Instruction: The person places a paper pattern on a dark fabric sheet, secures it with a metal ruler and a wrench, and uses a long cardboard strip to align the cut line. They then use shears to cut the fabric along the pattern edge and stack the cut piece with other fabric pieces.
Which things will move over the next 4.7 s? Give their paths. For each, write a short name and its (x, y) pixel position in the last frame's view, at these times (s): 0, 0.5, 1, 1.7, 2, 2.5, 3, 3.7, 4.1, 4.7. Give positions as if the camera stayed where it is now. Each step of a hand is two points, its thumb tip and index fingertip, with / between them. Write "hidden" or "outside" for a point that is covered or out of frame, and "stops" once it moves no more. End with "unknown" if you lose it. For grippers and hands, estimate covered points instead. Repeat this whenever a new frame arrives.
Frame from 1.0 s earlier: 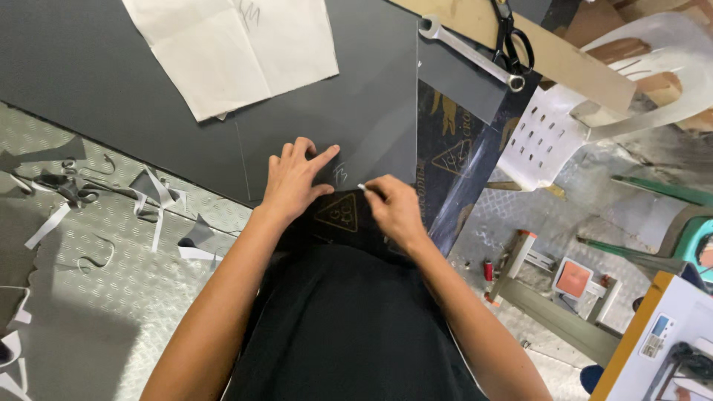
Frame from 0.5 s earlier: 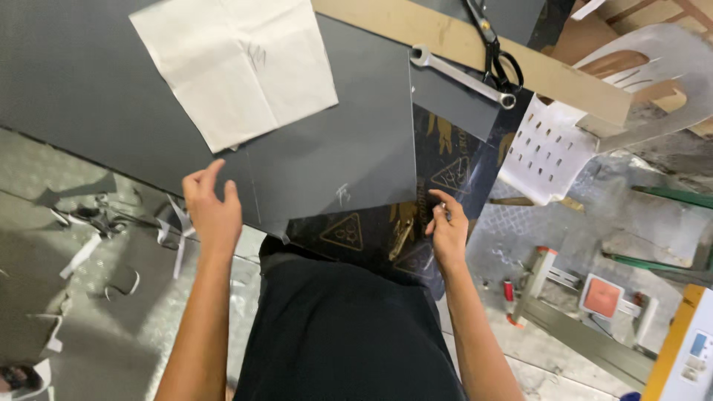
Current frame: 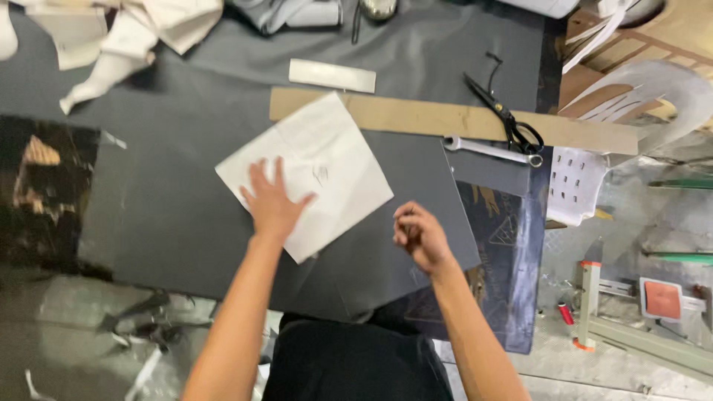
cream paper pattern: (305, 176) (312, 156) (325, 197) (199, 248) (96, 300) (1, 201) (78, 205) outside outside outside
marking pen: (408, 231) (383, 278) (361, 265) (321, 240) hidden hidden hidden hidden hidden hidden
left hand: (314, 198)/(275, 159) (317, 159)/(310, 140) (304, 188)/(288, 162) (149, 273)/(139, 252) (62, 288)/(57, 282) outside (64, 213)/(58, 203) outside outside outside
right hand: (402, 219)/(400, 215) (379, 260)/(375, 254) (362, 236)/(391, 237) (299, 249)/(301, 218) (221, 288)/(216, 270) (112, 210)/(122, 217) (140, 200)/(146, 181) outside outside outside

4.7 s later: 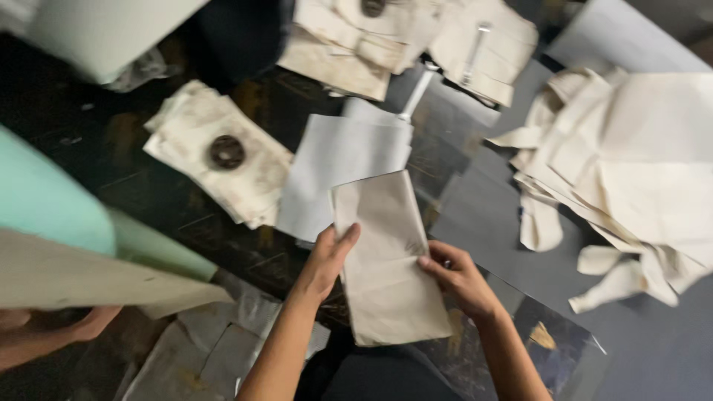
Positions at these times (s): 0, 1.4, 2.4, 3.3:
cream paper pattern: (388, 258) (237, 158) (264, 159) hidden
stack of light grey fabric pieces: (334, 162) (334, 162) (360, 189) (346, 185)
left hand: (351, 223)/(356, 215) (241, 163)/(196, 149) (253, 166)/(233, 161) (324, 220)/(304, 183)
right hand: (419, 258)/(411, 252) (391, 159)/(415, 148) (387, 214)/(393, 211) (360, 229)/(384, 213)

